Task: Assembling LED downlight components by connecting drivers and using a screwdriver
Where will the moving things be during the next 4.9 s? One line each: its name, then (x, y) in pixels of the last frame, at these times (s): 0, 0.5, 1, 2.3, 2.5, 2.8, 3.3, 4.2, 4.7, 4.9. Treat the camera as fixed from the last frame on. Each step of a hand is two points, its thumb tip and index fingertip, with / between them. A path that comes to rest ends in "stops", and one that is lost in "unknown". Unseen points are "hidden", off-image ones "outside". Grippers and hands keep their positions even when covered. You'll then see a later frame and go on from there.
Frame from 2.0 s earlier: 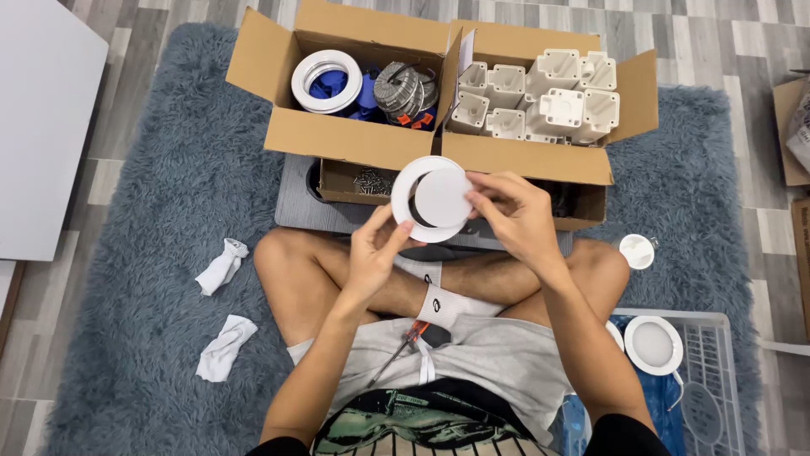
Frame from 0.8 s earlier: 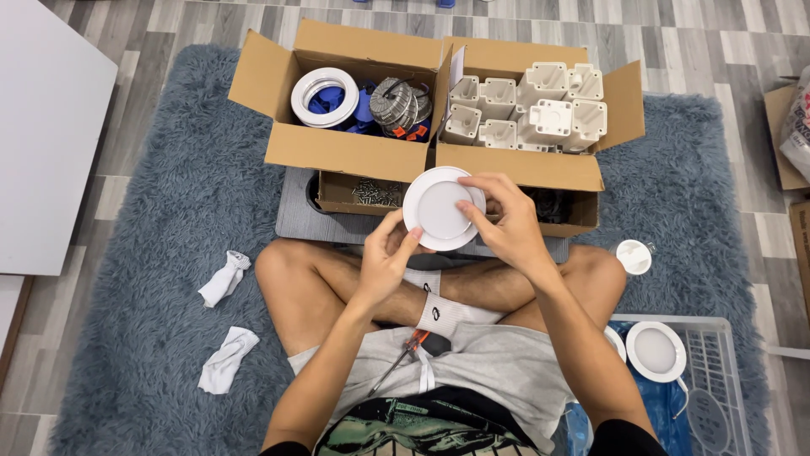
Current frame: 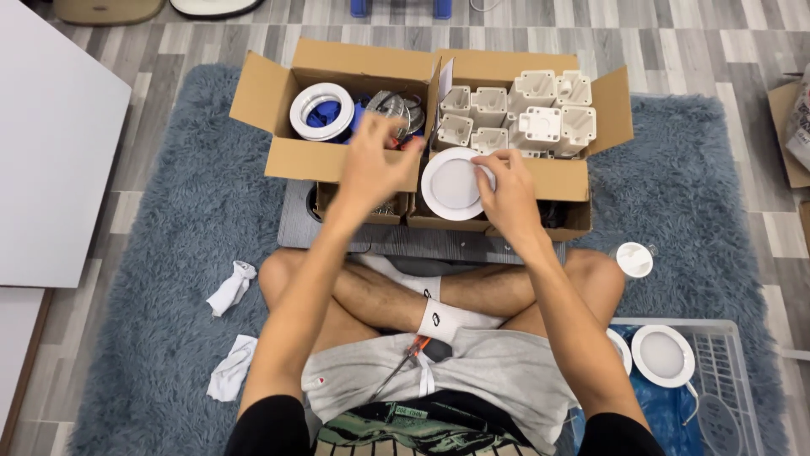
white plastic trim ring: (457, 184) (454, 188) (454, 187) (454, 185) (452, 183) (452, 184) (453, 184) (456, 188) (467, 197) (475, 211)
finned metal LED housing with orange clips: (387, 110) (394, 111) (380, 99) (458, 177) (455, 179) (454, 181) (454, 181) (458, 190) (463, 194) (464, 208)
left hand: (420, 142)/(406, 126) (403, 126)/(390, 83) (408, 116)/(378, 46) (451, 178)/(440, 151) (450, 179)/(442, 158) (446, 182)/(444, 163) (443, 185)/(442, 165) (458, 216)/(476, 159) (465, 219)/(482, 160) (466, 241)/(479, 179)
right hand: (478, 171)/(473, 163) (473, 175)/(473, 165) (471, 174)/(477, 150) (479, 167)/(478, 154) (475, 169)/(473, 156) (472, 173)/(469, 161) (468, 176)/(466, 162) (471, 182)/(470, 172) (478, 178)/(481, 161) (494, 219)/(510, 165)

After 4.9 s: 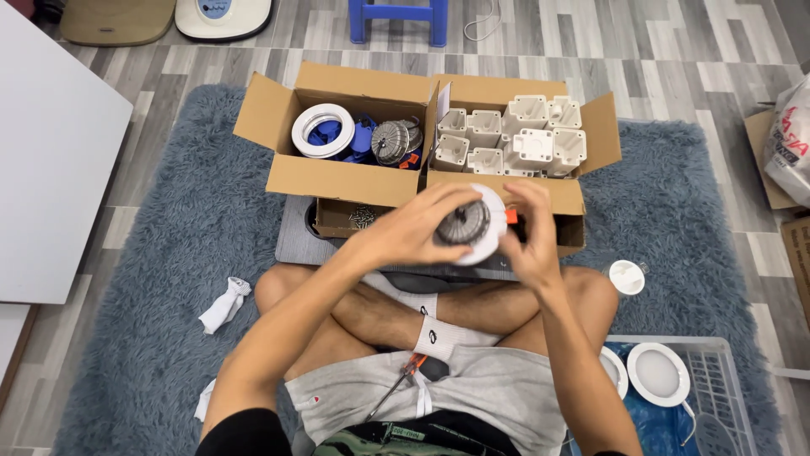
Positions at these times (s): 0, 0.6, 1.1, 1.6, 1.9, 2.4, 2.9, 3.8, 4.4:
white plastic trim ring: (473, 224) (481, 296) (461, 310) (455, 310) (455, 300) (446, 293) (623, 326) (666, 368) (654, 367)
frosted diffuser disc: hidden hidden hidden hidden hidden (448, 291) (623, 325) (667, 368) (654, 367)
finned metal LED housing with orange clips: (463, 222) (461, 292) (447, 302) (443, 308) (443, 300) (430, 289) (537, 334) (644, 379) (640, 378)
left hand: (465, 253)/(477, 194) (468, 330)/(474, 262) (447, 320)/(458, 267) (443, 331)/(445, 276) (446, 326)/(444, 268) (421, 299)/(435, 260) (480, 323)/(490, 300) (407, 239)/(414, 223) (357, 150)/(344, 131)
right hand: (492, 232)/(507, 181) (448, 347)/(502, 235) (437, 348)/(476, 259) (451, 352)/(461, 263) (446, 354)/(467, 252) (463, 285)/(458, 249) (636, 325)/(649, 316) (680, 380)/(691, 395) (567, 259)/(571, 241)

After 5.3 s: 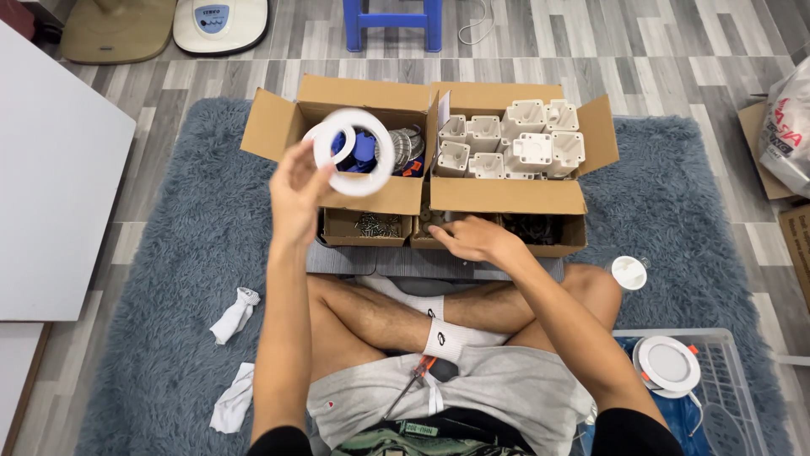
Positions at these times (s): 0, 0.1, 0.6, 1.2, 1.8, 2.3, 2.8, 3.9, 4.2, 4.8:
white plastic trim ring: (353, 152) (369, 176) (401, 235) (405, 239) (423, 241) (435, 246) (439, 248) (444, 248) (446, 232) (456, 210)
frosted diffuser disc: hidden hidden hidden hidden (438, 242) (438, 247) (440, 250) (443, 249) (445, 234) (457, 212)
left hand: (332, 163)/(317, 138) (342, 190)/(331, 164) (370, 245)/(364, 221) (379, 252)/(370, 226) (407, 261)/(392, 228) (417, 268)/(403, 234) (421, 267)/(409, 231) (435, 261)/(417, 227) (435, 243)/(417, 213) (422, 203)/(417, 183)
right hand: (436, 228)/(446, 239) (434, 229)/(447, 242) (449, 226)/(459, 228) (468, 227)/(456, 229) (453, 237)/(451, 216) (449, 239)/(447, 219) (449, 246)/(451, 212) (455, 248)/(456, 217) (464, 231)/(465, 195) (472, 196)/(467, 185)

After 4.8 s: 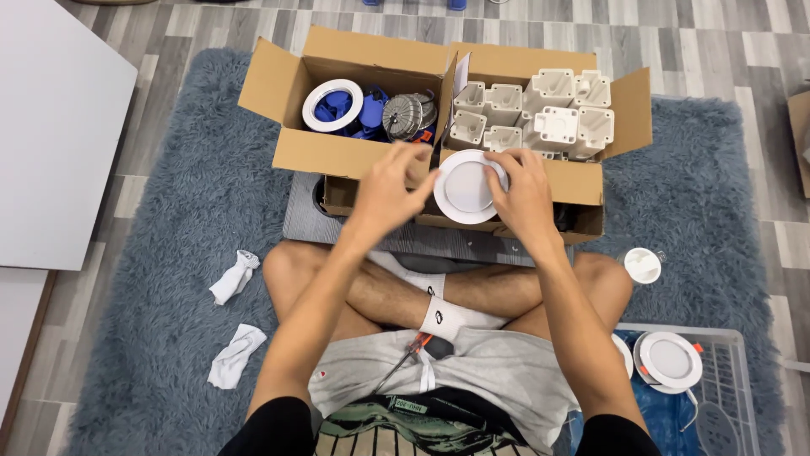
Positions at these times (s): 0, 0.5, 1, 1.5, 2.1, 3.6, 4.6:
finned metal LED housing with orange clips: (402, 115) (405, 112) (396, 97) (446, 173) (474, 196) (472, 181) (474, 196)
left hand: (433, 174)/(429, 152) (403, 142)/(408, 89) (411, 125)/(402, 69) (462, 203)/(465, 130) (478, 225)/(486, 156) (459, 183)/(466, 163) (460, 216)/(488, 170)
right hand: (487, 170)/(484, 158) (487, 166)/(486, 156) (488, 173)/(493, 156) (494, 179)/(481, 156) (494, 205)/(491, 176) (491, 178)/(488, 162) (487, 187)/(494, 162)

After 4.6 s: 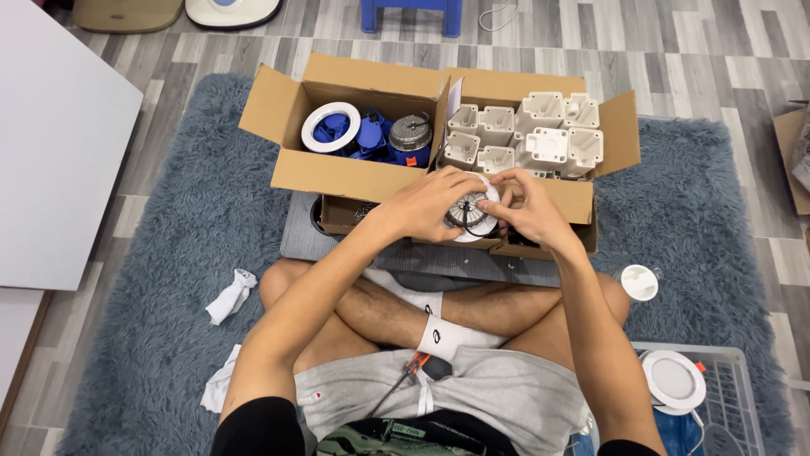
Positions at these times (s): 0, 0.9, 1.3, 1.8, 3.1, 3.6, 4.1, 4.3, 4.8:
white plastic trim ring: (470, 209) (484, 315) (470, 332) (470, 343) (501, 335) (702, 340) (799, 415) (749, 395) (635, 388)
frosted diffuser disc: hidden hidden hidden hidden (500, 334) (701, 341) (798, 416) (747, 395) (635, 388)
finned metal LED housing with orange clips: (471, 213) (462, 307) (452, 323) (455, 334) hidden hidden hidden hidden hidden
left hand: (458, 233)/(484, 189) (450, 344)/(473, 275) (439, 352)/(466, 296) (464, 356)/(470, 306) (427, 386)/(439, 360) unknown
right hand: (484, 206)/(490, 182) (457, 374)/(495, 278) (448, 380)/(476, 286) (456, 388)/(491, 303) (522, 333)/(517, 313) (707, 355)/(711, 343) (806, 442)/outside (762, 422)/(764, 414) (653, 396)/(655, 399)

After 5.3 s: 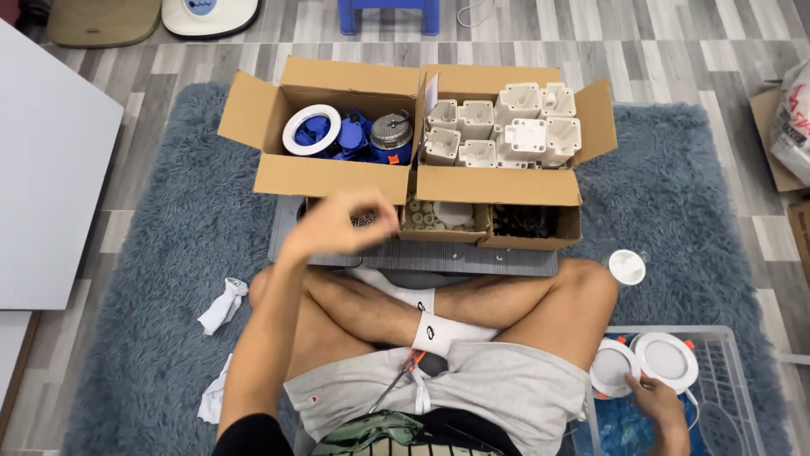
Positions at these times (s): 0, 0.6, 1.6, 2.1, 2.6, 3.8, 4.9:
white plastic trim ring: (613, 367) (589, 369) stops
white plastic trim ring: (311, 129) (310, 126) (312, 102) (367, 201) (405, 251) (421, 268) (423, 261)
frosted diffuser disc: (453, 212) (453, 212) hidden hidden (451, 234) (427, 268) (428, 261)
left hand: (387, 230)/(389, 227) (341, 146)/(330, 128) (288, 108)/(280, 86) (339, 219)/(344, 188) (381, 258)/(385, 234) (417, 281)/(406, 250) (429, 299)/(414, 235)
right hand: (628, 374)/(639, 383) (525, 249)/(516, 229) (425, 205)/(445, 218) (457, 203)/(447, 202) (472, 235)/(476, 207) (437, 263)/(435, 236) (443, 254)/(442, 233)

